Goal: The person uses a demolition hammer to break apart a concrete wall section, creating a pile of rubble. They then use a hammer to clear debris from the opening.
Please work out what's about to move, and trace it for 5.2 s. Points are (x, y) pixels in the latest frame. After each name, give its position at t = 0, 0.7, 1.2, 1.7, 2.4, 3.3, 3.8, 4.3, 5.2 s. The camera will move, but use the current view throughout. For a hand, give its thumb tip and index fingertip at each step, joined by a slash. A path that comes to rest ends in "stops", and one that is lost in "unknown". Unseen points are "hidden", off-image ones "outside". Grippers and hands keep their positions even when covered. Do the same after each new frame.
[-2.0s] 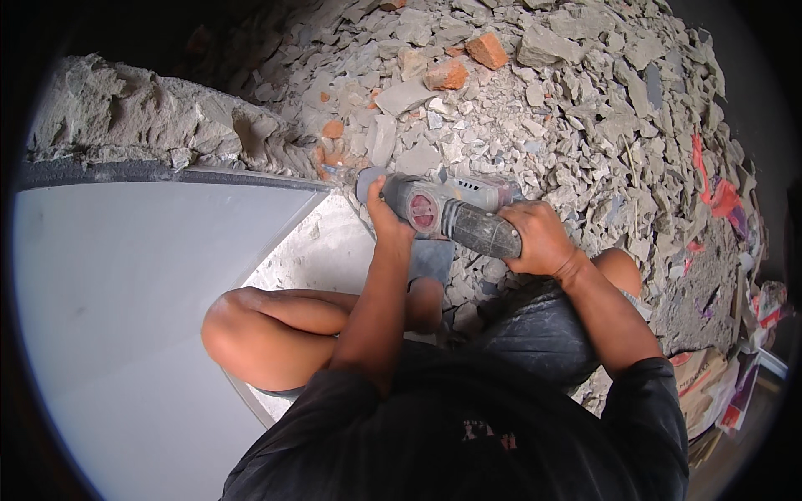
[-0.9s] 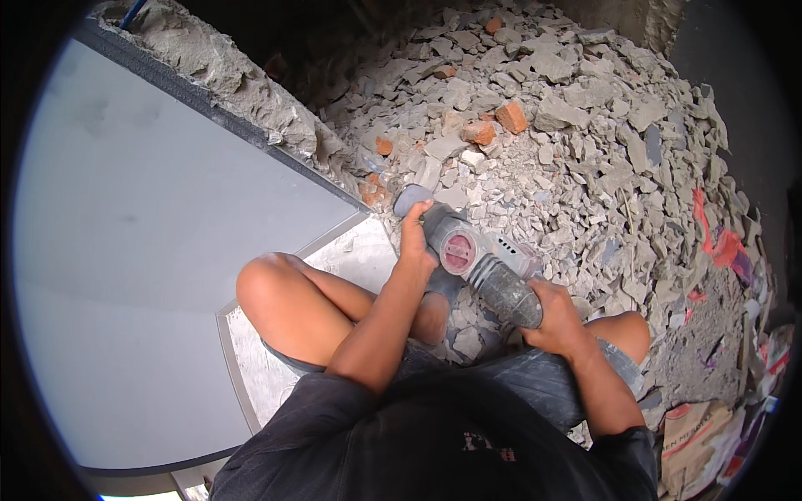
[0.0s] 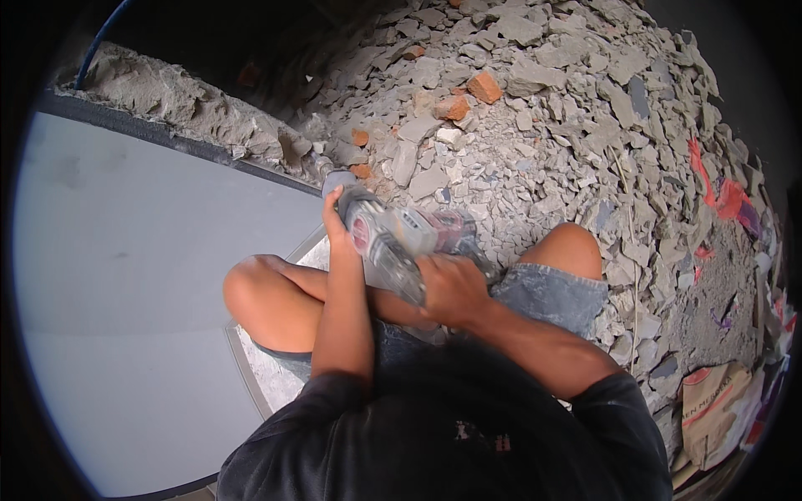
gray and red demolition hammer: (388, 238) (424, 257) (402, 247) (395, 246) (363, 213) (449, 241) (206, 375) (109, 257) (184, 195)
left hand: (336, 189)/(355, 189) (371, 206)/(388, 205) (350, 195)/(363, 196) (345, 194)/(359, 195) (336, 171)/(348, 173) (427, 168)/(441, 181) (233, 168)/(267, 211) (177, 156)/(201, 175) (233, 153)/(246, 167)
right hand: (422, 298)/(422, 262) (492, 328)/(488, 285) (458, 318)/(456, 278) (450, 324)/(451, 280) (389, 275)/(395, 235) (470, 363)/(493, 317) unknown

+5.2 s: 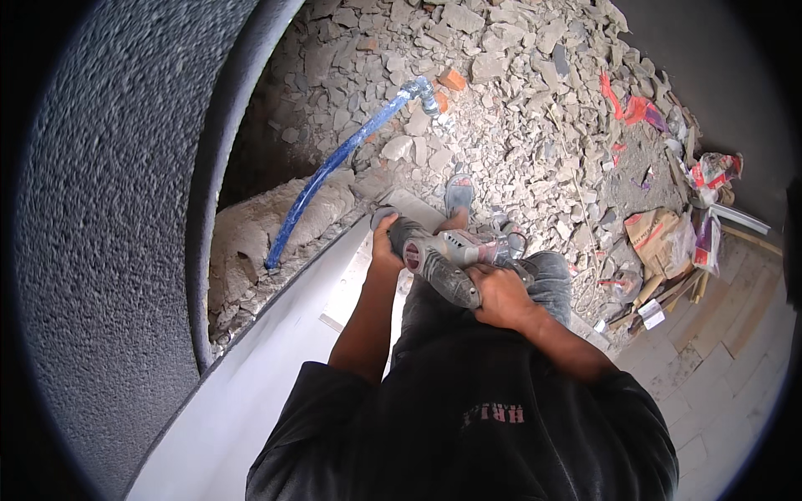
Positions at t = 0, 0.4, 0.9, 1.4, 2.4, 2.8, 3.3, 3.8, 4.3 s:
gray and red demolition hammer: (436, 253) (451, 257) (440, 228) (439, 226) (486, 279) (490, 304) (451, 289) (432, 249) (449, 271)
left hand: (394, 217)/(403, 219) (397, 225)/(415, 224) (393, 206)/(408, 206) (391, 199)/(406, 199) (433, 239)/(447, 240) (425, 262)/(443, 260) (384, 248)/(401, 248) (378, 213)/(391, 215) (395, 238)/(410, 238)
right hand: (477, 305)/(470, 276) (490, 293)/(483, 278) (478, 264)/(474, 248) (476, 259)/(470, 238) (550, 328)/(542, 303) (551, 345)/(546, 328) (499, 342)/(492, 325) (473, 299)/(462, 272) (499, 308)/(493, 295)

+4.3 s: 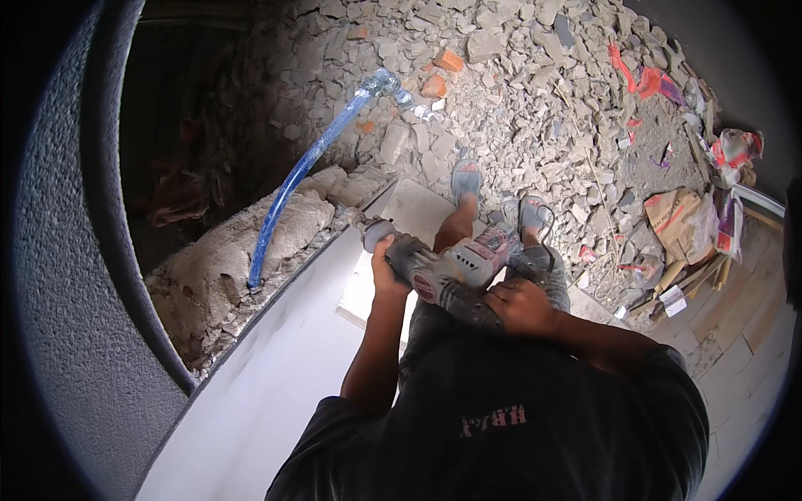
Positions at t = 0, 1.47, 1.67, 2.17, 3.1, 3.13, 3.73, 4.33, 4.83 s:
gray and red demolition hammer: (446, 271) (422, 226) (442, 248) (503, 306) (466, 326) (466, 319) (430, 283) (435, 282) (425, 261)
left hand: (389, 236)/(406, 234) (369, 199)/(382, 198) (390, 216)/(404, 215) (433, 259)/(464, 239) (376, 281)/(406, 267) (374, 278)/(404, 264) (348, 246)/(374, 243) (355, 253)/(378, 245) (351, 238)/(373, 231)
right hand: (498, 311)/(492, 297) (466, 266)/(450, 241) (499, 307)/(485, 270) (569, 358)/(566, 330) (536, 382)/(529, 370) (536, 381)/(527, 367) (473, 352)/(467, 335) (488, 344)/(479, 328) (472, 317)/(460, 297)

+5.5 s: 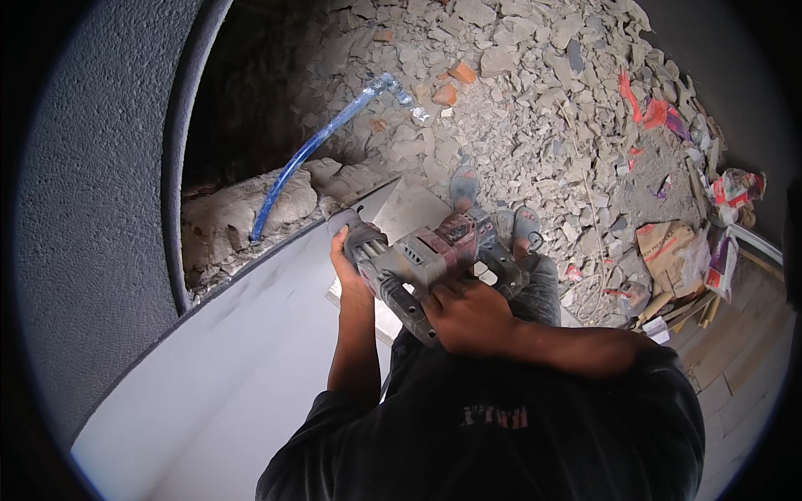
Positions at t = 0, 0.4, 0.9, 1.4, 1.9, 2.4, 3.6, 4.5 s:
gray and red demolition hammer: (409, 261) (394, 240) (397, 244) (391, 226) (443, 272) (468, 346) (403, 269) (384, 278)
left hand: (343, 228)/(364, 224) (330, 215)/(355, 213) (334, 221)/(358, 217) (333, 210)/(355, 205) (381, 233)/(402, 229) (386, 297)/(413, 285) (336, 229)/(352, 222) (315, 237)/(342, 233)
right hand: (442, 315)/(435, 298) (405, 296)/(407, 287) (416, 300)/(420, 290) (413, 276)/(414, 266) (513, 331)/(497, 304) (538, 405)/(532, 385) (462, 348)/(447, 319) (414, 347)/(413, 338)

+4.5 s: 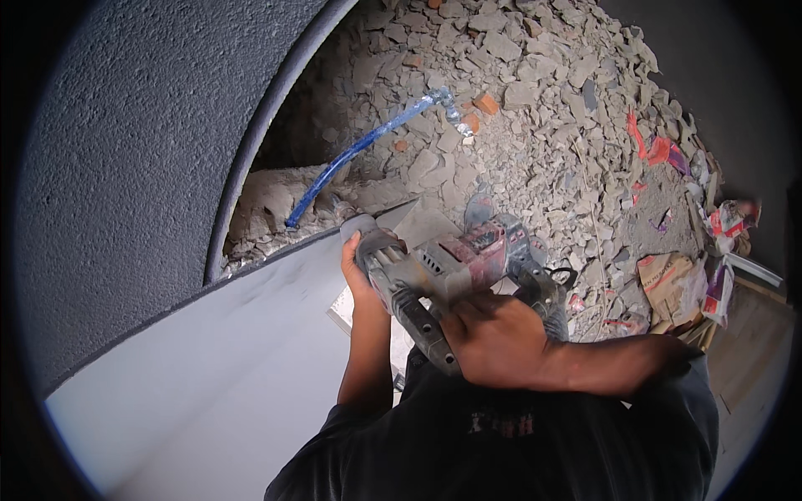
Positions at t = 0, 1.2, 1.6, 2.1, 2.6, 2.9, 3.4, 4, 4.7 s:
gray and red demolition hammer: (429, 271) (450, 289) (453, 288) (390, 242) (481, 285) (514, 319) (532, 335) (520, 353) (464, 306)
left hand: (354, 229)/(382, 229) (363, 249)/(390, 244) (365, 247)/(389, 243) (328, 216)/(350, 208) (441, 242)/(460, 242) (471, 271)/(485, 275) (504, 297)/(513, 298) (446, 306)/(471, 295) (382, 266)/(403, 256)
right hand: (462, 336)/(462, 326) (502, 350)/(500, 338) (511, 351)/(504, 333) (437, 309)/(433, 293) (531, 357)/(528, 315) (554, 380)/(557, 343) (570, 390)/(575, 363) (577, 397)/(578, 377) (516, 351)/(513, 334)

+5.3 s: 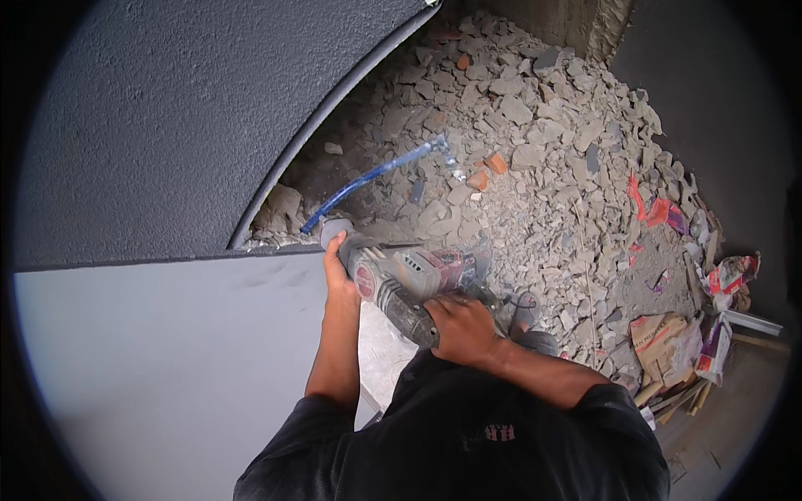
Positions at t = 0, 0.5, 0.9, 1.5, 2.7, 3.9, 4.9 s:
gray and red demolition hammer: (396, 276) (472, 329) (486, 369) (409, 334) (418, 323) (409, 347) (400, 350)
left hand: (344, 239)/(360, 238) (432, 284)/(447, 282) (417, 314)/(443, 309) (344, 279)/(364, 275) (356, 269)/(372, 266) (303, 288)/(337, 280) (298, 287)/(328, 281)
right hand: (441, 335)/(435, 316) (522, 393)/(524, 360) (545, 434)/(545, 404) (466, 408)/(462, 384) (485, 396)/(475, 358) (472, 423)/(477, 413) (449, 430)/(453, 417)

